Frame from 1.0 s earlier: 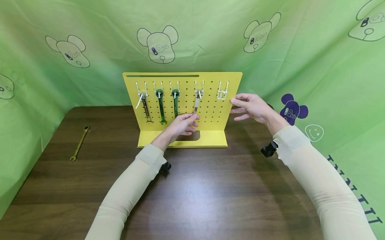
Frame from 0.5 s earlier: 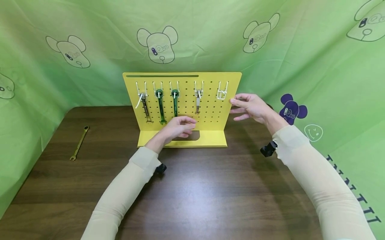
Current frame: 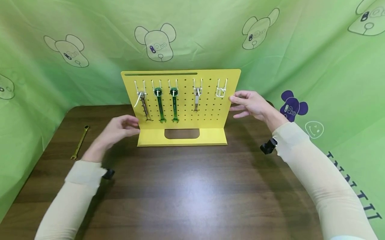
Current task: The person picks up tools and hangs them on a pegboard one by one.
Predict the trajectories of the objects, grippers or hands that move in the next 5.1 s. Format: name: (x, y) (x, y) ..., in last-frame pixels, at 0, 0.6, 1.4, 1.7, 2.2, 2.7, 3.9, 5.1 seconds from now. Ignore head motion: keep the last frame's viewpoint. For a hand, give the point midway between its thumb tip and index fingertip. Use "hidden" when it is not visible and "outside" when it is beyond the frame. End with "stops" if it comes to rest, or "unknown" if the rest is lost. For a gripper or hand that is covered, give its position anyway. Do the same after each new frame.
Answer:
gold combination wrench: (81, 143) (81, 143) (81, 141) (83, 143) (84, 143) (81, 144) (147, 134) (221, 115)
left hand: (150, 127) (95, 133) (93, 141) (93, 142) (96, 140) (94, 141) (160, 133) (234, 111)

